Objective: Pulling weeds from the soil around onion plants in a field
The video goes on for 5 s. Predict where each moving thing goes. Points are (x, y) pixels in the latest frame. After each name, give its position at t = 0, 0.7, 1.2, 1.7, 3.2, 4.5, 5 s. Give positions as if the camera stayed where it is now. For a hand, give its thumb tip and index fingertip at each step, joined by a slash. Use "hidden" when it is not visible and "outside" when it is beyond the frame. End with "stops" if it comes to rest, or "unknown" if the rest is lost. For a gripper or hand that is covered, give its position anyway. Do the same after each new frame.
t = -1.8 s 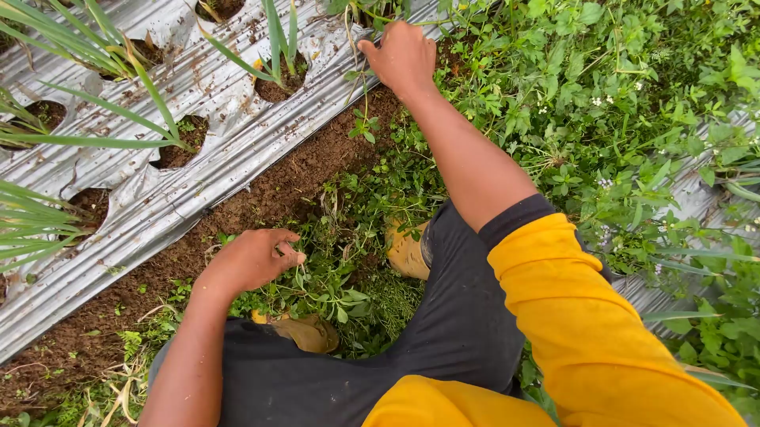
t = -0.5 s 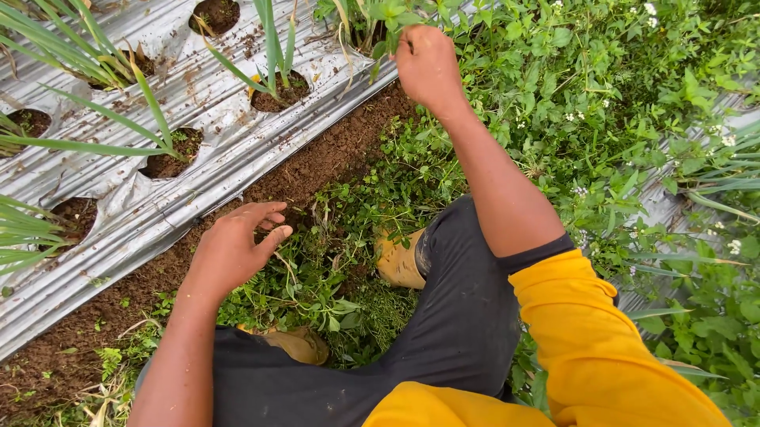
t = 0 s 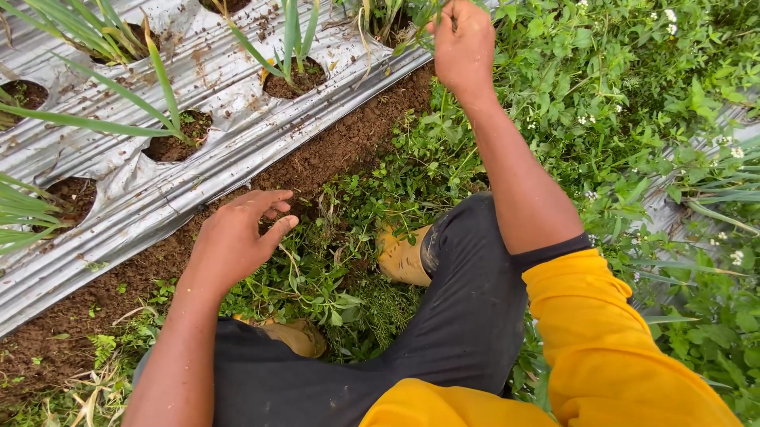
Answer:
thin green weed stem: (423, 26) (415, 14) (301, 145) (288, 178) (302, 174) (311, 202) (287, 180)
left hand: (293, 222)/(292, 193) (278, 216)/(277, 189) (279, 178)/(260, 149) (271, 181)/(270, 183) (284, 181)/(285, 180) (312, 210)/(315, 211) (269, 183)/(271, 183)
right hand: (448, 20)/(443, 35) (450, 10)/(438, 23) (332, 133)/(323, 137) (304, 169)/(302, 176) (317, 161)/(315, 168) (307, 182)/(319, 189) (303, 172)/(311, 179)

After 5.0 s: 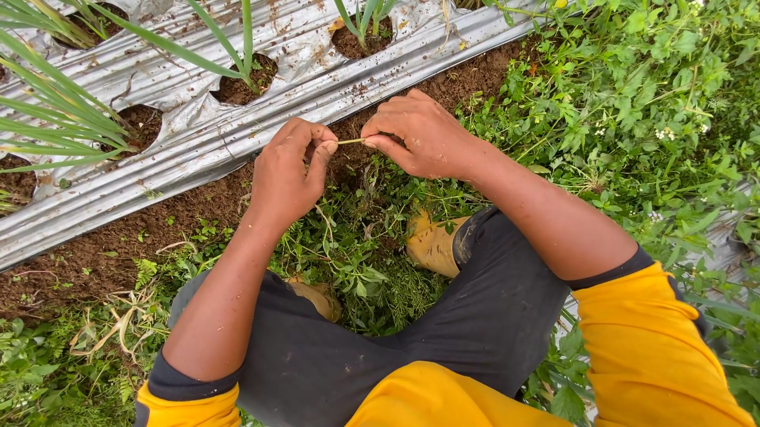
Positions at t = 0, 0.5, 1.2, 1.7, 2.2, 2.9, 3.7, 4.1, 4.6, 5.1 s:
thin green weed stem: (349, 141) (330, 132) (354, 151) (368, 177) hidden hidden hidden hidden hidden hidden
long trailing leafy weed: hidden hidden hidden hidden hidden (500, 13) (524, 30) (538, 33) (655, 59) (705, 96)
left hand: (329, 142)/(330, 142) (315, 134)/(314, 136) (345, 151)/(344, 150) (360, 178)/(360, 181) (360, 215)/(364, 207) (356, 219)/(356, 194) (347, 222)/(347, 195) (348, 224)/(342, 194) (350, 225)/(345, 193) (344, 224)/(339, 192)
right hand: (366, 136)/(371, 145) (365, 149)/(360, 159) (362, 147)/(358, 147) (373, 167)/(365, 171) (400, 149)/(380, 143) (532, 35)/(551, 2) (604, 17)/(586, 31) (649, 29)/(632, 35) (673, 60)/(654, 67) (686, 138)/(686, 141)

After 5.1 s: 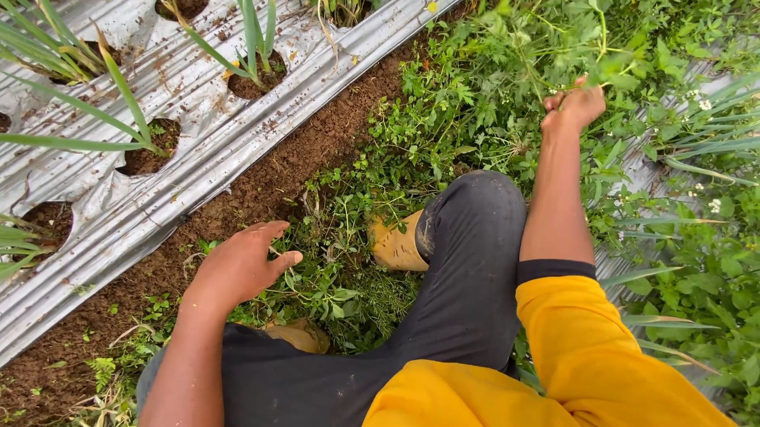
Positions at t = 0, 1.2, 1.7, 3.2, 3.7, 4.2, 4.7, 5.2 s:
long trailing leafy weed: (582, 50) (582, 19) stops
broad-leaved weed clump: hidden hidden outside hidden hidden hidden (657, 117) (617, 153)
left hand: (299, 257)/(286, 228) (299, 263)/(284, 232) (298, 263)/(286, 227) (290, 258)/(274, 220) (283, 261)/(266, 226) (291, 259)/(275, 223) (293, 260)/(276, 225) (295, 254)/(280, 221)
right hand: (580, 89)/(580, 91) outside outside/(383, 5) unknown

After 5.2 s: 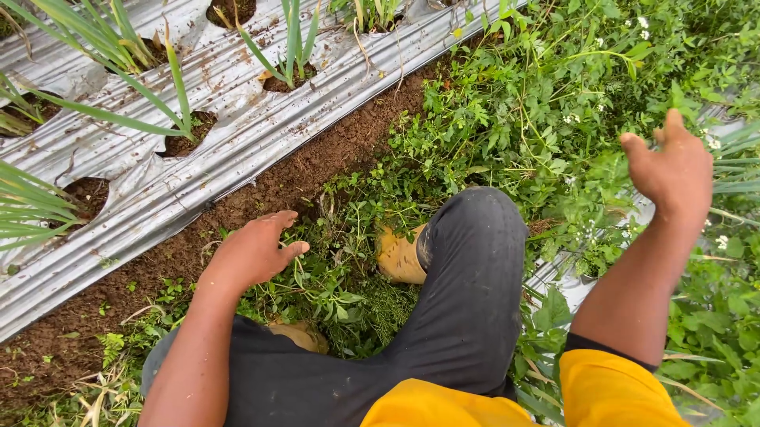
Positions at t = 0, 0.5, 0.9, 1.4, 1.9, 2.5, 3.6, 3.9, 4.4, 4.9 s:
small weed sprig: hidden hidden hidden hidden (384, 28) (400, 19) outside stops
handful of green weed leaves: hidden hidden hidden hidden hidden hidden (333, 5) (323, 4) (310, 11) (299, 11)
left hand: (305, 247)/(293, 216) (347, 181)/(338, 151) (363, 59)/(343, 30) (347, 31)/(352, 33) (343, 19)/(346, 19) (347, 34)/(324, 5) (325, 20)/(331, 10) (318, 16)/outside (305, 20)/outside (278, 2)/outside
right hand: (622, 135)/(673, 109) (387, 51)/(401, 31) (395, 43)/(389, 46) (406, 33)/(397, 30) (381, 39)/(385, 49) (395, 37)/(398, 45) (421, 14)/(419, 25) stops

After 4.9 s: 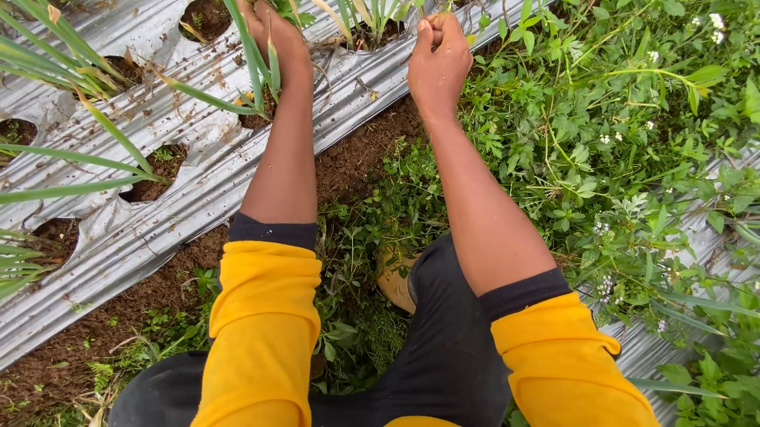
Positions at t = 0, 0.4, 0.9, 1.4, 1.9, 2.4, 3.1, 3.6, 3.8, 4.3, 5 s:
handful of green weed leaves: (286, 12) (293, 9) (336, 44) (335, 44) (339, 41) (343, 44) (343, 46) (367, 133) (380, 228) hidden hidden
left hand: (260, 4)/outside outside/(292, 2) (333, 41)/(329, 34) (320, 40)/(319, 42) (337, 52)/(332, 33) (325, 45)/(330, 32) (321, 41)/(324, 42) (370, 157)/(351, 136) (384, 254)/(372, 219) (367, 54)/(333, 42) (346, 61)/(345, 67)
right hand: (425, 23)/(423, 35) (427, 22)/(425, 34) (428, 21)/(427, 32) (427, 22)/(424, 33) (427, 23)/(424, 34) (426, 23)/(423, 34) (428, 23)/(424, 34) (433, 29)/(430, 37) (433, 37)/(430, 45) (435, 93)/(411, 74) (397, 16)/(388, 21)

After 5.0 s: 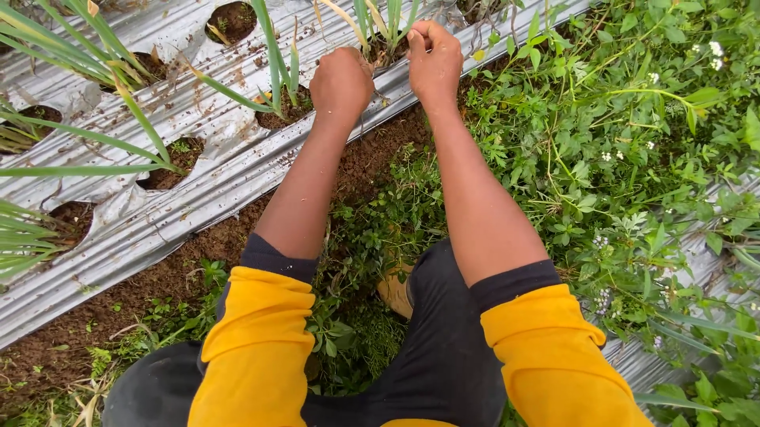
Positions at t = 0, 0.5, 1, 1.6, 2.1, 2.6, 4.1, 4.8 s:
dry pale onion leaf: (403, 47) (428, 33) (465, 21) (398, 64) (400, 73) (400, 108) hidden hidden
left hand: (364, 71)/(362, 77) (371, 192)/(377, 191) (397, 144)/(377, 137) (376, 67)/(376, 71) (390, 80)/(391, 77) (394, 133)/(395, 131) (359, 119)/(370, 101) (358, 115)/(367, 110)
right hand: (416, 32)/(406, 36) (438, 24)/(430, 38) (476, 39)/(469, 32) (426, 70)/(418, 86) (415, 59)/(407, 71) (421, 68)/(408, 73) (441, 19)/(426, 32) (392, 69)/(396, 62)

